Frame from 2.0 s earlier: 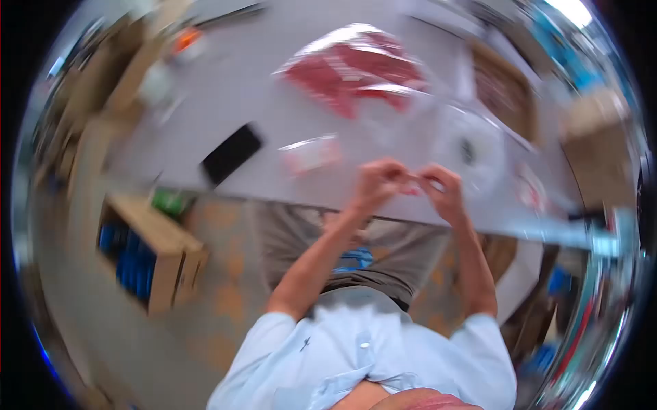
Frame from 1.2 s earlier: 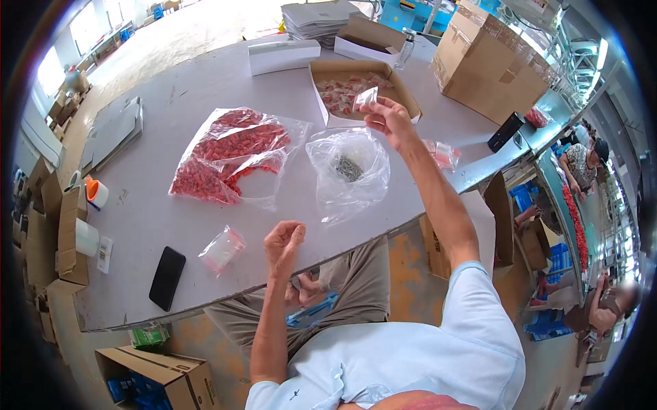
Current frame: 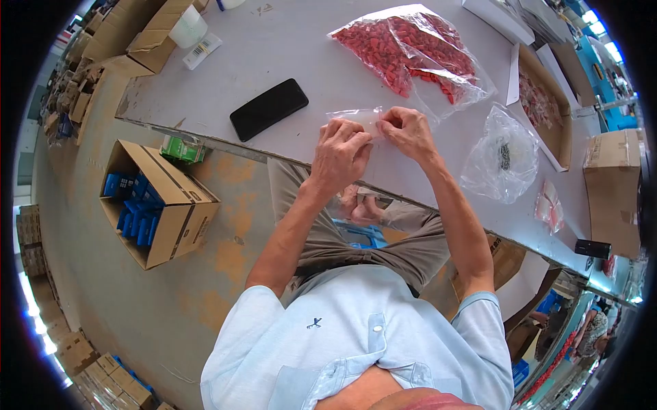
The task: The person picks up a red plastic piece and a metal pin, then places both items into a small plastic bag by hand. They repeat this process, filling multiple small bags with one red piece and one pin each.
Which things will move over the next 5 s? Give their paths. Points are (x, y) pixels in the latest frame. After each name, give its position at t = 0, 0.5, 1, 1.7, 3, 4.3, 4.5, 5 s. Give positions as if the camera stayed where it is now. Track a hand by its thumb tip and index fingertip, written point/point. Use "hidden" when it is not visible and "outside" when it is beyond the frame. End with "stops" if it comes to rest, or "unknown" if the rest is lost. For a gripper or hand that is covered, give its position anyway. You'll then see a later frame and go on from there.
small clear zip bag: (374, 123) (401, 120) (432, 160) (447, 165) (449, 175) (450, 170) stops
left hand: (367, 146)/(369, 138) (368, 146)/(369, 137) (425, 160)/(429, 152) (446, 173)/(440, 173) (442, 172)/(441, 171) (442, 167)/(440, 165) stops
right hand: (379, 123)/(383, 122) (407, 120)/(407, 117) (436, 163)/(438, 158) (449, 167)/(445, 169) (456, 177)/(456, 179) (507, 158)/(507, 150) (501, 154)/(500, 149) (508, 152)/(508, 151)

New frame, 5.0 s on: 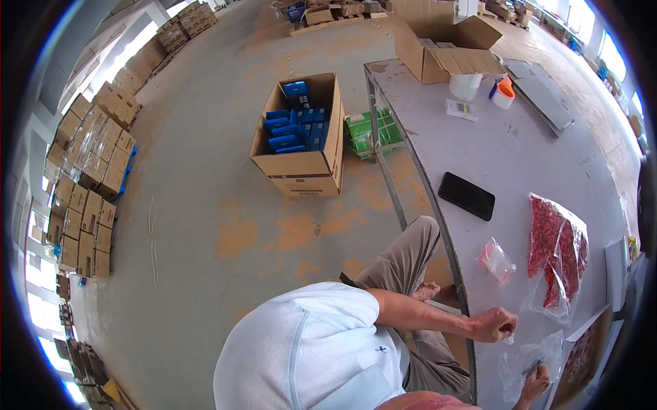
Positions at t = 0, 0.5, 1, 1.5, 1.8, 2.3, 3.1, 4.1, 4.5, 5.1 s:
small clear zip bag: (508, 338) (510, 340) (516, 327) (514, 326) (514, 328) (517, 329) (521, 322) stops
small metal pin: hidden hidden (532, 347) (518, 327) (515, 328) hidden hidden hidden hidden hidden
small red plastic piece: hidden hidden hidden hidden hidden hidden hidden hidden (544, 295) (518, 320)
left hand: (507, 333)/(508, 331) (509, 335)/(510, 331) (518, 321)/(518, 320) (516, 321)/(515, 319) (515, 322)/(515, 321) (517, 324)/(517, 323) (522, 305)/(522, 306) (513, 321)/(516, 319) stops
right hand: (537, 369)/(538, 369) (539, 374)/(543, 366) (533, 353)/(530, 350) (518, 333)/(515, 330) (514, 334)/(514, 332) (516, 332)/(517, 332) (542, 369)/(543, 368) (545, 276)/(549, 273) (541, 298)/(543, 297) (519, 320)/(521, 319)

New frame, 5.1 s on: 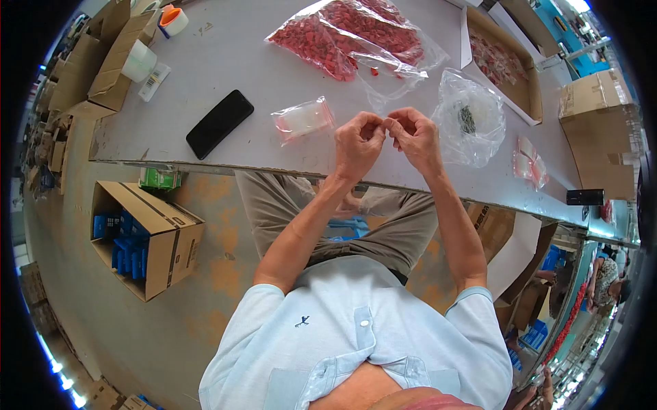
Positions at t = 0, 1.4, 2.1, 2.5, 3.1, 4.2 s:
small clear zip bag: (386, 125) (381, 122) (385, 124) (383, 124) (389, 129) (393, 139)
right hand: (387, 123)/(389, 117) (383, 124)/(382, 118) (382, 62)/(385, 47) (402, 117)/(402, 103) (401, 125)/(400, 126) (399, 134)/(396, 134)

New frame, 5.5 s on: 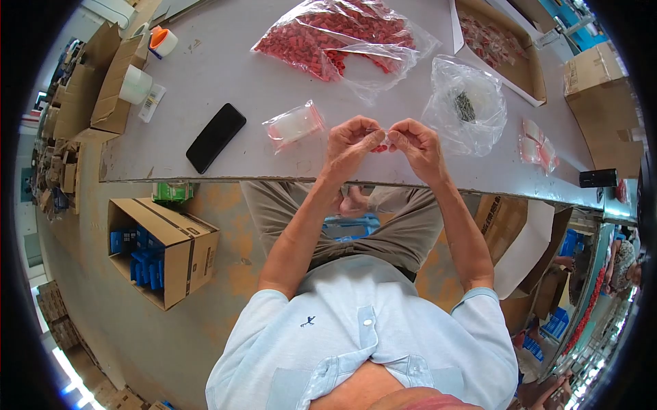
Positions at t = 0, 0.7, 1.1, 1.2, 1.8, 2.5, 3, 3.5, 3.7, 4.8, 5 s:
small clear zip bag: (383, 143) (388, 141) (397, 152) (400, 154) hidden hidden hidden hidden hidden hidden hidden
small clear zip bag: hidden hidden hidden hidden hidden (305, 117) (319, 119) (332, 117) (343, 128) (368, 123) (370, 130)
small red plastic piece: (380, 149) (386, 146) (396, 158) (399, 160) hidden hidden hidden hidden hidden hidden hidden
left hand: (381, 133)/(381, 129) (379, 134)/(377, 131) (385, 143)/(386, 141) (385, 140)/(386, 139) (382, 158)/(380, 154) (299, 143)/(298, 137) (307, 147)/(304, 127) (313, 129)/(300, 107) (335, 133)/(334, 120) (373, 143)/(364, 144) (374, 148)/(371, 146)
right hand: (391, 134)/(388, 134) (396, 134)/(395, 133) (399, 143)/(400, 137) (399, 148)/(398, 144) (439, 98)/(433, 94) (316, 115)/(320, 113) (325, 109)/(322, 109) (344, 112)/(342, 107) (354, 127)/(350, 122) (374, 137)/(372, 138) (378, 141)/(375, 143)

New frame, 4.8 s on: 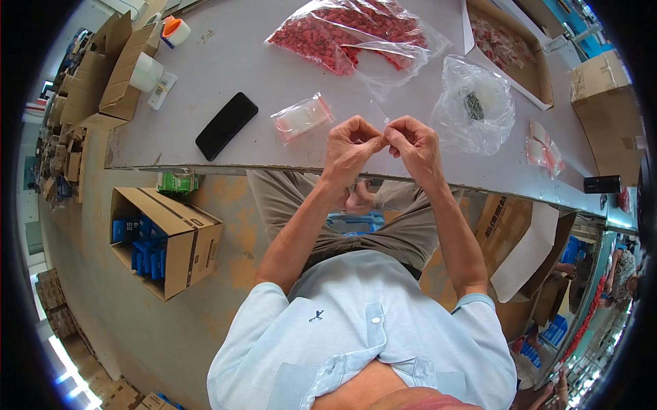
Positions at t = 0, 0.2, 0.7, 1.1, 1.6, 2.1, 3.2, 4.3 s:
small clear zip bag: (381, 116) (382, 123) (391, 127) (391, 126) (392, 136) (391, 131) (403, 134) (405, 136)
right hand: (387, 130)/(385, 131) (390, 134)/(387, 136) (394, 141)/(397, 141) (396, 131)/(392, 137) (398, 143)/(398, 145) (397, 136)/(394, 140) (407, 137)/(406, 141) (403, 148)/(402, 150)

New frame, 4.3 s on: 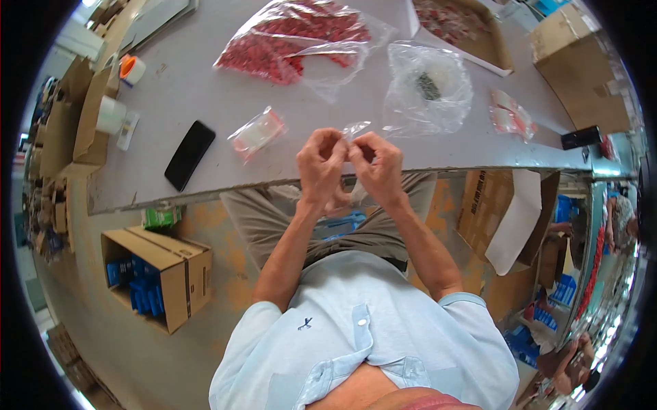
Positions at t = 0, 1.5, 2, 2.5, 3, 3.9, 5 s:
small metal pin: hidden hidden (432, 78) (347, 124) hidden hidden hidden
left hand: (341, 139)/(341, 136) (340, 123)/(338, 124) (341, 123)/(339, 124) (338, 123)/(338, 123) stops
right hand: (355, 144)/(355, 146) (436, 85)/(434, 84) (434, 77)/(433, 80) (350, 126)/(352, 121) (401, 90)/(401, 86) (416, 87)/(415, 83) (304, 67)/(290, 62)

